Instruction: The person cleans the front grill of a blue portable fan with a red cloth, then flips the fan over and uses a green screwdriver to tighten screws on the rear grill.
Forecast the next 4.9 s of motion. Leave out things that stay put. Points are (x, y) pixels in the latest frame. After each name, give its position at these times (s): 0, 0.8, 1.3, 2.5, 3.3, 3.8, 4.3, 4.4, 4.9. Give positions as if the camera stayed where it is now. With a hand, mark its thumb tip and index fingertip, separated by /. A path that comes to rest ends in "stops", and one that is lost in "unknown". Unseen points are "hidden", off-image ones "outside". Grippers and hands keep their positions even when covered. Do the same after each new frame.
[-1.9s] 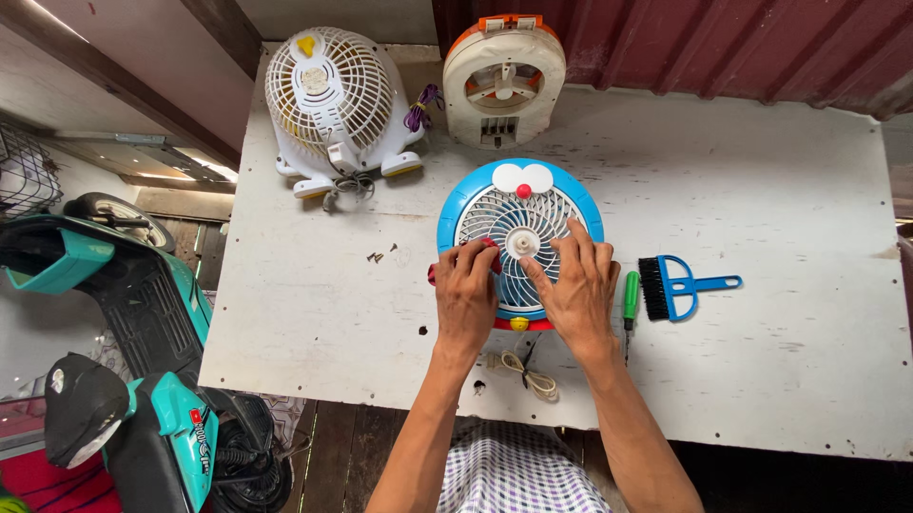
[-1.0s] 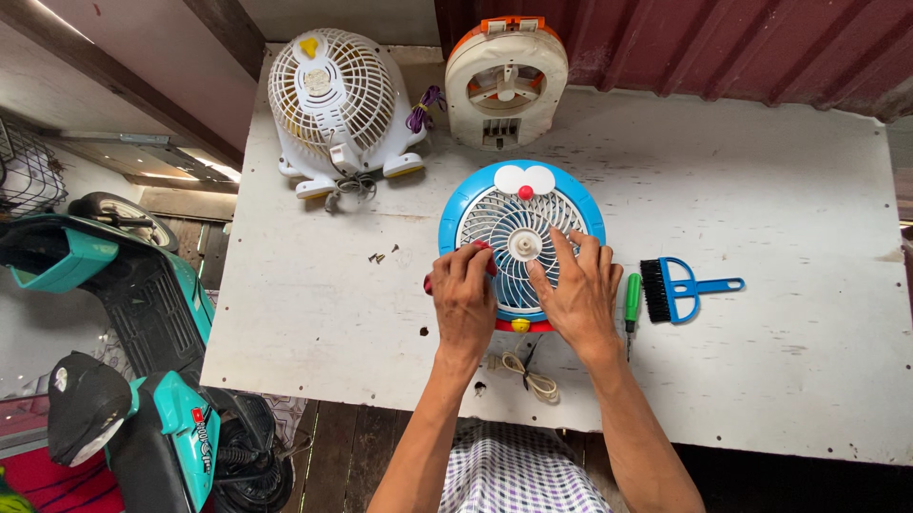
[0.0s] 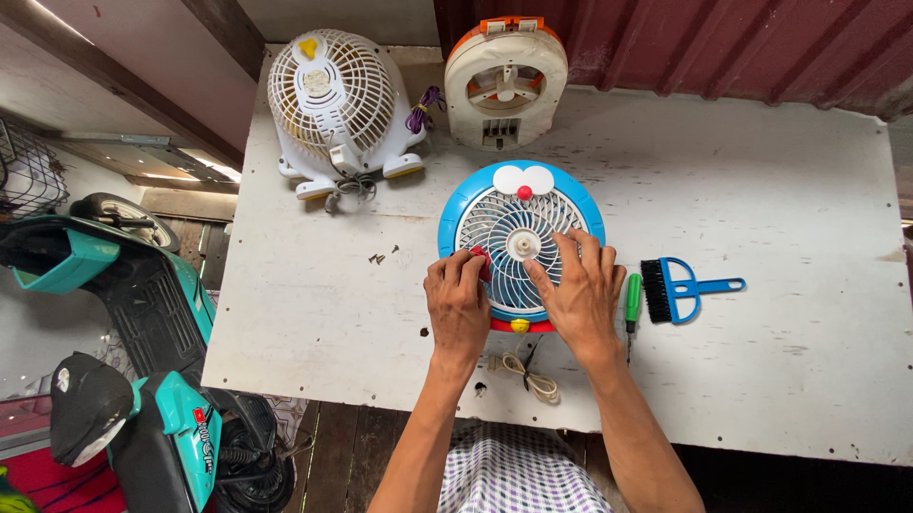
left hand: (478, 284)/(479, 256) (496, 278)/(504, 250) (482, 280)/(489, 253) (489, 280)/(498, 255) (484, 285)/(491, 257) (485, 277)/(491, 251) (494, 277)/(499, 254) (483, 282)/(490, 257) (489, 277)/(496, 250)

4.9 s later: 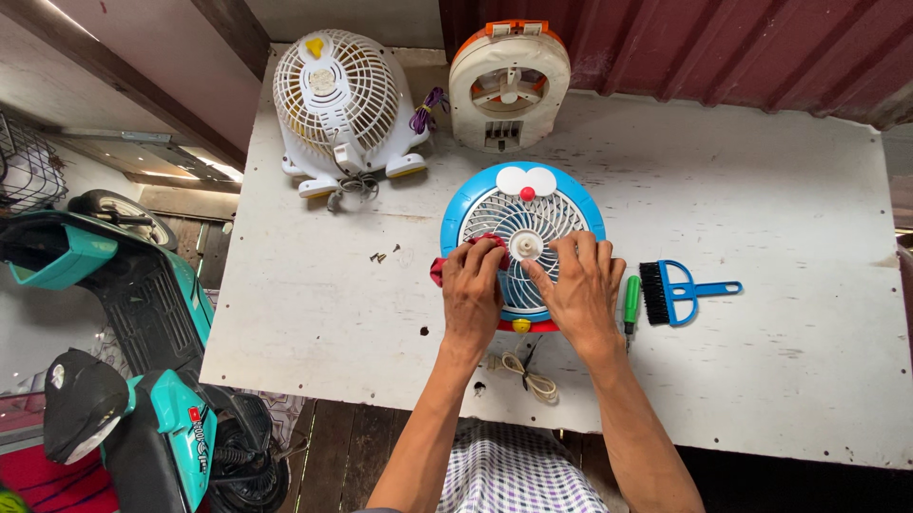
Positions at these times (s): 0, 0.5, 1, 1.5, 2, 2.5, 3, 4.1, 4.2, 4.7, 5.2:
red cloth: (468, 258) (469, 257) (469, 256) (468, 261) (469, 264) (468, 272) (472, 274) (476, 271) (472, 273) (484, 279) (522, 290)
left hand: (490, 274)/(498, 248) (494, 276)/(502, 250) (496, 279)/(508, 253) (490, 280)/(498, 255) (485, 282)/(495, 259) (485, 294)/(493, 270) (495, 291)/(502, 268) (518, 291)/(534, 251) (519, 284)/(525, 247) (523, 293)/(534, 251) (492, 274)/(501, 238)
right hand: (518, 268)/(549, 253) (518, 262)/(551, 255) (525, 258)/(550, 245) (525, 258)/(549, 253) (526, 258)/(549, 267) (524, 265)/(548, 266) (529, 262)/(549, 268) (534, 272)/(545, 264) (532, 270)/(544, 265) (537, 267)/(544, 257) (538, 264)/(541, 251)

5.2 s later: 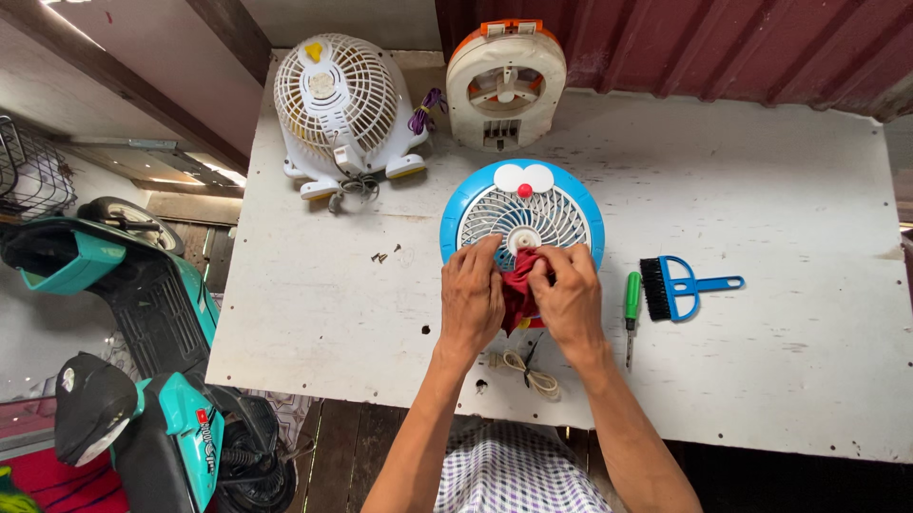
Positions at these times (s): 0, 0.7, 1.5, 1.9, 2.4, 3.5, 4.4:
red cloth: (521, 288) (532, 267) (537, 272) (538, 274) (540, 276) (525, 276) (572, 259)
left hand: (491, 272)/(498, 236) (505, 274)/(505, 247) (507, 281)/(500, 245) (512, 296)/(500, 244) (513, 299)/(500, 243) (515, 298)/(501, 245) (528, 297)/(508, 241)
right hand: (537, 262)/(540, 249) (555, 244)/(556, 227) (552, 244)/(543, 231) (546, 239)/(538, 227) (555, 243)/(545, 231) (530, 268)/(525, 251) (578, 217)/(575, 201)

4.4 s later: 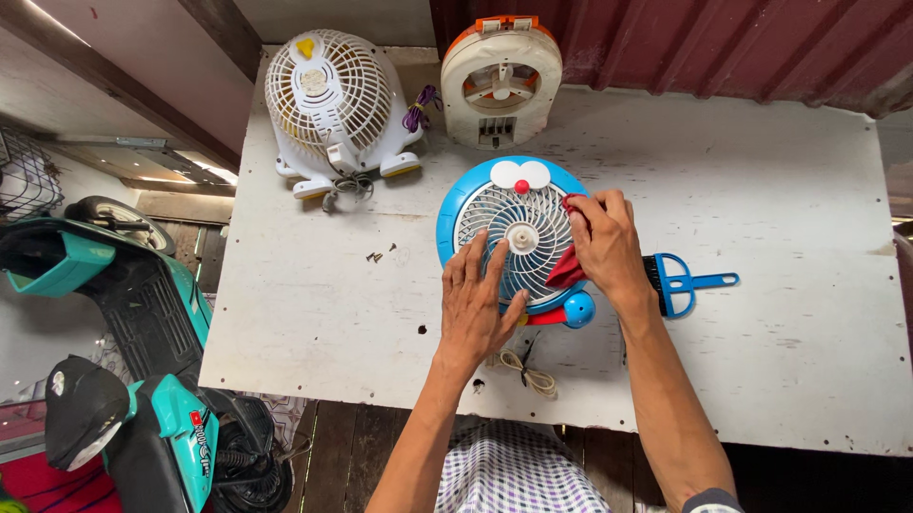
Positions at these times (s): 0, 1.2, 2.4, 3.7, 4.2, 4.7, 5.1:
red cloth: (568, 256) (580, 277) (582, 275) (592, 256) stops
left hand: (524, 296)/(503, 240) (500, 294)/(507, 242) (508, 289)/(506, 233) (549, 267)/(515, 222) (530, 278)/(527, 220) (542, 274)/(534, 224) (535, 272)/(529, 227)
right hand: (573, 214)/(570, 198) (595, 237)/(592, 221) (594, 230)/(589, 216) (593, 225)/(587, 212) (591, 219)/(585, 207) (589, 216)/(581, 201) (587, 218)/(578, 202)

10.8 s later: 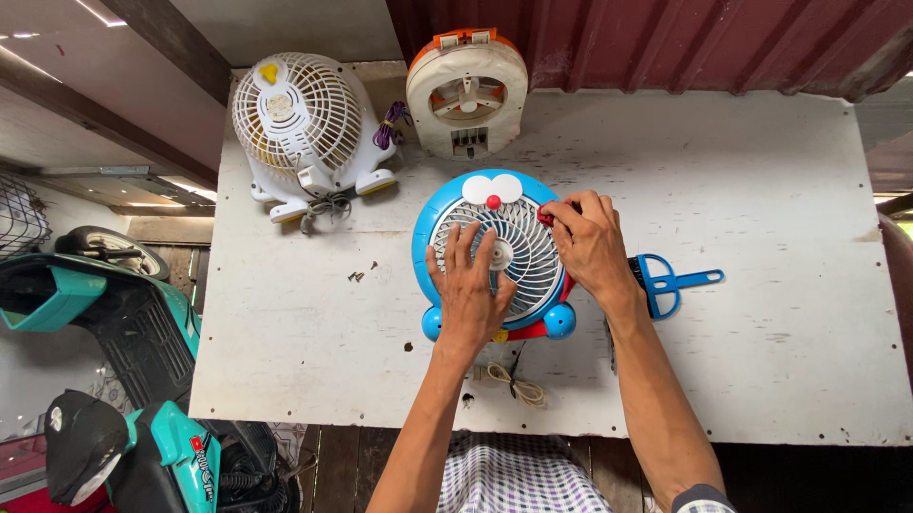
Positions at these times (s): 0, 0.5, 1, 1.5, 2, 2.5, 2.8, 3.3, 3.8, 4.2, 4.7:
red cloth: (561, 256) (557, 255) (559, 256) (561, 258) (562, 258) (561, 255) (549, 240) (549, 239) (556, 251) (550, 249) (548, 248)
left hand: (500, 279)/(494, 232) (516, 273)/(496, 234) (501, 283)/(503, 235) (495, 280)/(503, 239) (513, 282)/(494, 237) (493, 290)/(491, 238) (490, 283)/(498, 239) (508, 272)/(489, 235) (495, 278)/(488, 236) (490, 279)/(493, 234) (481, 278)/(495, 237)

